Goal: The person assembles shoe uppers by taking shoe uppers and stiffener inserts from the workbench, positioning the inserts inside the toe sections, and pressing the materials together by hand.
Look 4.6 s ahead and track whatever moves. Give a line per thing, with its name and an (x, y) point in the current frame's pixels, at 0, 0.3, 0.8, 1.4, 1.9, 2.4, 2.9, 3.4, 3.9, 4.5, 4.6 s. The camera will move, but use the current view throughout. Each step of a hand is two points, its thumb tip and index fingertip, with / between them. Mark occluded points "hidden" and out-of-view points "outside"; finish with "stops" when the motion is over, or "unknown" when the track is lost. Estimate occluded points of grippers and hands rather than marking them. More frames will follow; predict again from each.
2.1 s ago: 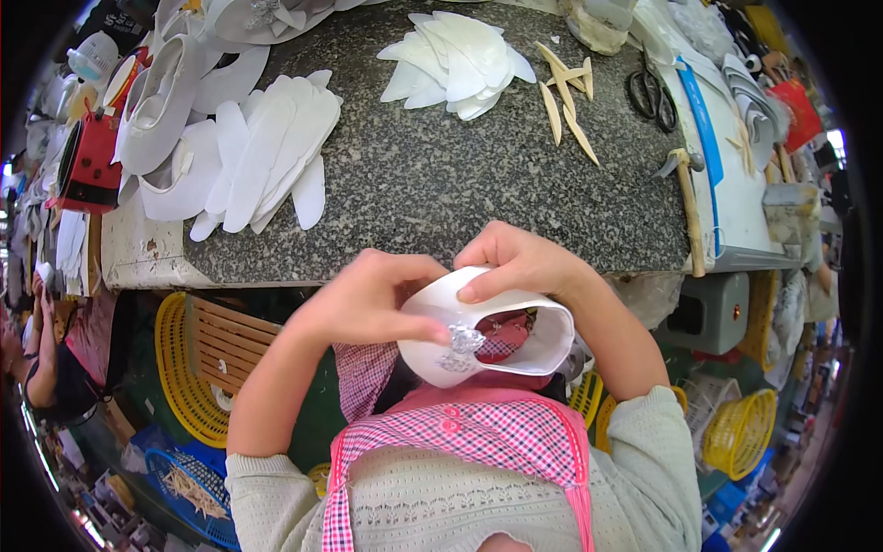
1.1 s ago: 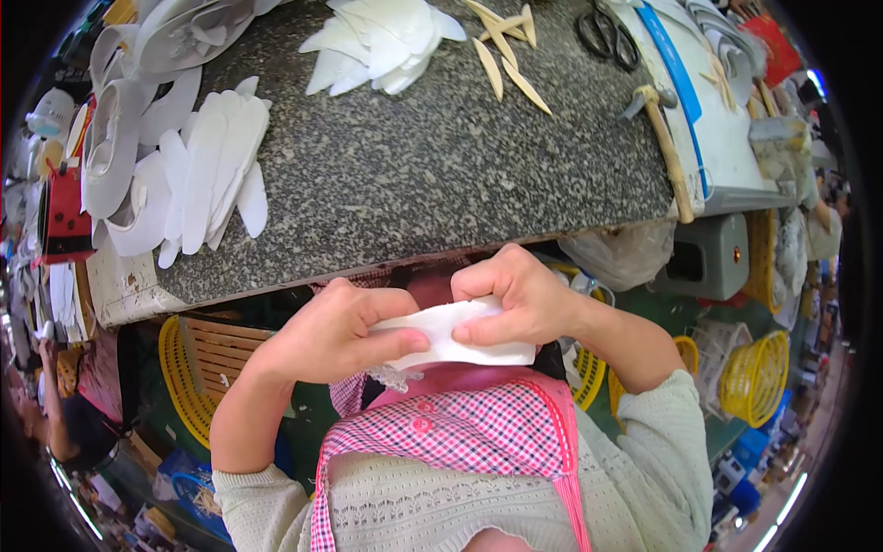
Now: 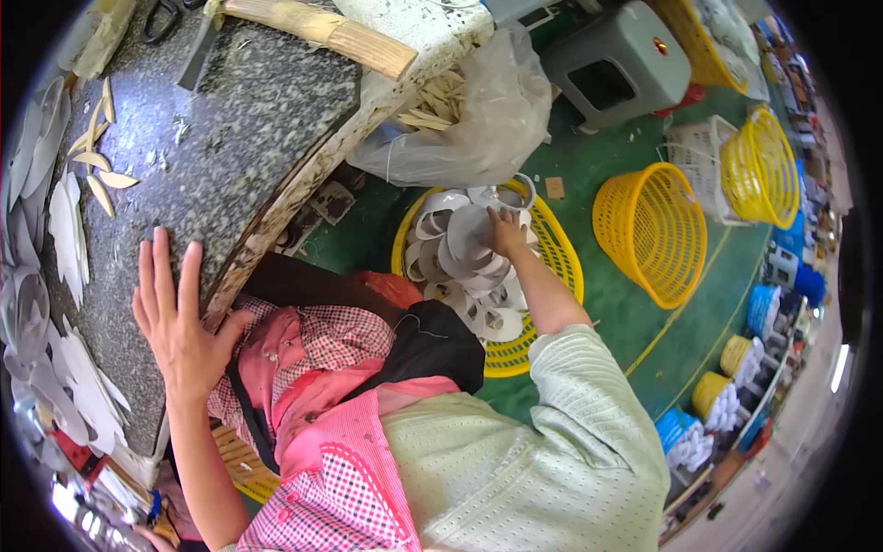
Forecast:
white shoe upper with rhinestone bow: (473, 237) (464, 249) (495, 260) (485, 252) (491, 246) hidden hidden hidden hidden hidden hidden
white shoe upper with rhinestone bow: hidden hidden hidden hidden hidden hidden (45, 402) (54, 437) (82, 371) (99, 348) (93, 350)
left hand: (218, 308)/(179, 249) (206, 321)/(164, 263) (195, 315)/(151, 259) (198, 312)/(151, 255) (209, 331)/(154, 284) (258, 307)/(229, 242) (54, 384)/(45, 395) (56, 452)/(51, 432) (120, 415)/(88, 391) (127, 380)/(118, 389) (114, 390)/(106, 384)
right hand: (482, 248)/(492, 210) (473, 249)/(481, 206) (517, 349)/(513, 320) (493, 215)/(492, 214) (396, 212)/(399, 205) (393, 257)/(390, 241) (281, 377)/(262, 357) (88, 451)/(56, 426) (54, 334)/(67, 328) (123, 372)/(101, 358) (121, 369)/(99, 355)

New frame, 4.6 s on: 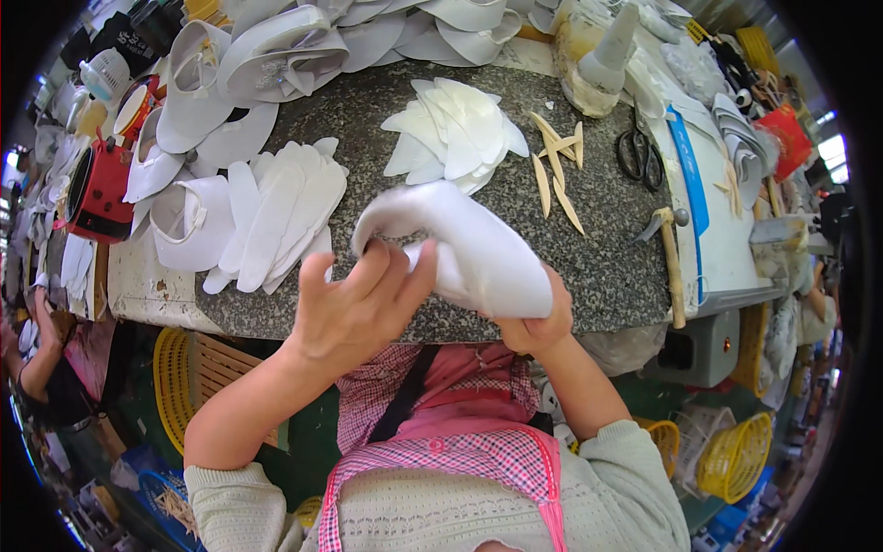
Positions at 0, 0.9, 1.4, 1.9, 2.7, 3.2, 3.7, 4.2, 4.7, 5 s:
white shoe upper with rhinestone bow: (455, 248) (413, 239) (403, 242) (403, 242) (403, 242) (403, 242) (398, 239) (404, 236) (444, 344) (393, 438)
white crescent toe stiffener: hidden hidden (466, 143) (476, 144) (422, 293) (423, 295) (419, 290) (431, 275) hidden hidden
left hand: (403, 283)/(403, 270) (395, 274)/(395, 252) (413, 104)/(428, 95) (425, 108)/(440, 98) (402, 311)/(401, 302) (404, 314)/(401, 307) (398, 300)/(382, 301) (385, 296)/(379, 274) (299, 366)/(323, 309) (332, 518)/(429, 466)
right hand: (484, 300)/(495, 274) (502, 167)/(510, 157) (455, 96)/(446, 85) (468, 95)/(466, 84) (463, 260)/(476, 257) (464, 268)/(478, 265) (456, 265)/(468, 259) (487, 241)/(498, 209) (499, 309)/(483, 270) (418, 350)/(403, 328)

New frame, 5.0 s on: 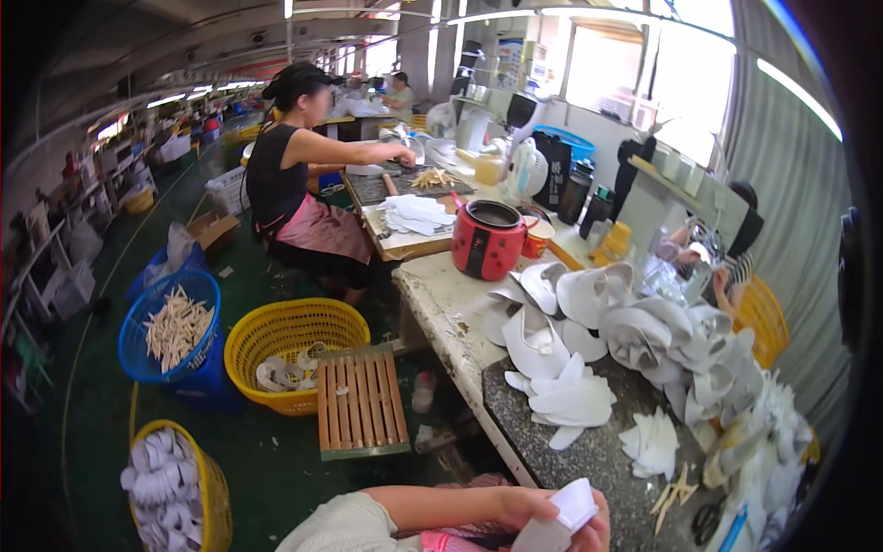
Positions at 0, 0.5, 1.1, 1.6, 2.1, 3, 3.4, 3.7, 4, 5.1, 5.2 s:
white shoe upper with rhinestone bow: (559, 517) (582, 475) (643, 429) (656, 447) (660, 456) (657, 453) (645, 459) (666, 454) (630, 472) stops
left hand: (544, 510)/(592, 526) (578, 435)/(592, 410) (631, 404)/(649, 384) (627, 459)/(644, 444) (633, 463)/(643, 455) (632, 468)/(642, 448) (625, 421)/(624, 424) (651, 411)/(645, 418) (602, 470)/(606, 459) (616, 464)/(610, 461) (618, 465)/(614, 460)
right hand: (569, 507)/(569, 494) (604, 501)/(611, 498) (611, 486)/(626, 459) (641, 463)/(628, 456) (641, 470)/(634, 462) (637, 472)/(636, 466) (636, 473)/(644, 465) (675, 479)/(669, 465) (610, 512)/(615, 504) (607, 490)/(614, 481) (607, 490)/(616, 481)

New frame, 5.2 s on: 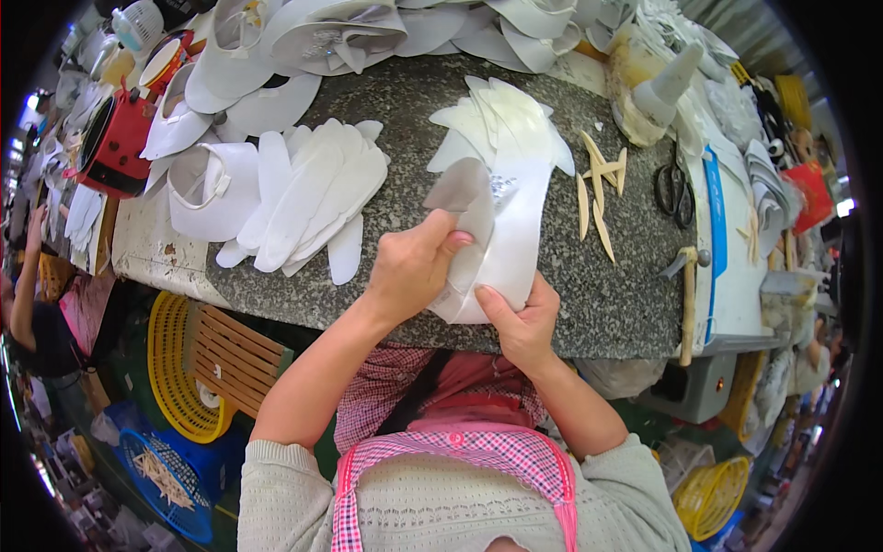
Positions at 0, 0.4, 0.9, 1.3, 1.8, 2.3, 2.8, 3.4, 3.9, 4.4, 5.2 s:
white shoe upper with rhinestone bow: (487, 237) (479, 249) (456, 244) (456, 244) (456, 244) (456, 244) (456, 244) (456, 244) (469, 230) (401, 251) (399, 296)
long white stiffener strip: hidden hidden (274, 99) (77, 134) (97, 140) (108, 146) (99, 177) outside (613, 208) (550, 291) hidden
left hand: (467, 236)/(454, 232) (279, 267)/(279, 233) (216, 79)/(227, 84) (57, 151)/(58, 146) (93, 135)/(89, 141) (106, 145)/(101, 143) (79, 215)/(82, 213) (190, 23)/(208, 9) (452, 267)/(437, 238) (386, 289)/(398, 279) (370, 307)/(385, 274)
right hand: (481, 289)/(486, 260) (484, 276)/(518, 232) (319, 319)/(291, 259) (328, 316)/(301, 270) (330, 318)/(311, 284) (330, 316)/(312, 287) (328, 310)/(308, 280) (422, 168)/(459, 42) (625, 228)/(596, 196) (540, 305)/(555, 298) (449, 298)/(451, 284)

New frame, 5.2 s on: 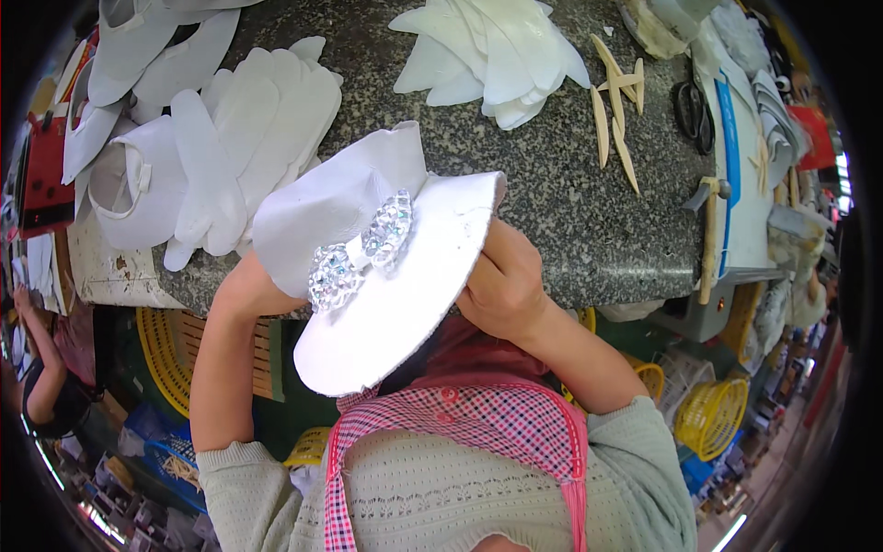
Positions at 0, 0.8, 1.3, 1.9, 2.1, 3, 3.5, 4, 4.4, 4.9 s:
white shoe upper with rhinestone bow: (379, 262) (378, 206) (403, 270) (382, 238) (380, 235) (384, 247) (384, 234) (399, 176) (401, 179) (416, 168)
long white stiffener strip: hidden (442, 236) hidden hidden hidden hidden hidden (449, 224) (439, 205) (440, 211)
left hand: (347, 274)/(357, 230) (355, 294)/(364, 234) (341, 281)/(353, 233) unknown
right hand: (444, 259)/(444, 243) (444, 266)/(448, 247) (445, 255)/(450, 239) (446, 260)/(445, 242) (445, 255)/(444, 238) (435, 253)/(446, 234) (441, 253)/(443, 238) (452, 217)/(475, 184) (470, 198)/(497, 162) (472, 189)/(473, 166)

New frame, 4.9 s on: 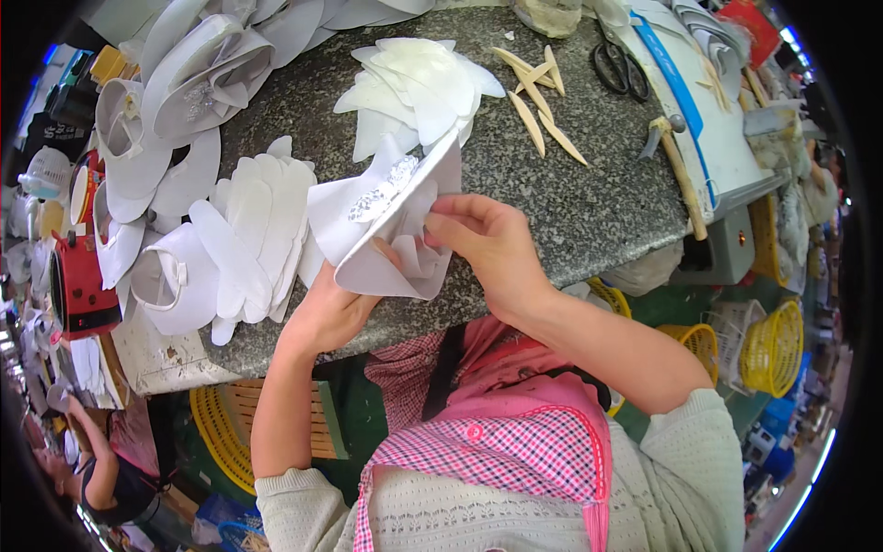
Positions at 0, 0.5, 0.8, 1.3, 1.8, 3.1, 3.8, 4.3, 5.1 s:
white shoe upper with rhinestone bow: (386, 214) (399, 202) (408, 205) (419, 191) (488, 245) (376, 234) (378, 229) (454, 185) (363, 206)
long white stiffener strip: (417, 241) (422, 223) (420, 240) hidden hidden hidden hidden hidden hidden
left hand: (390, 280)/(394, 259) (398, 271)/(400, 245) (400, 271)/(409, 249) (400, 262)/(417, 215) (474, 454)/(482, 441) (386, 288)/(387, 261) (377, 313)/(388, 267) (474, 224)/(389, 152) (395, 282)/(395, 275)
right hand: (432, 215)/(432, 198) (429, 212)/(442, 197) (439, 201)/(448, 189) (472, 214)/(488, 195) (487, 207)/(432, 204) (420, 251)/(415, 244) (460, 254)/(439, 249) (506, 218)/(467, 138) (578, 152)/(581, 143)

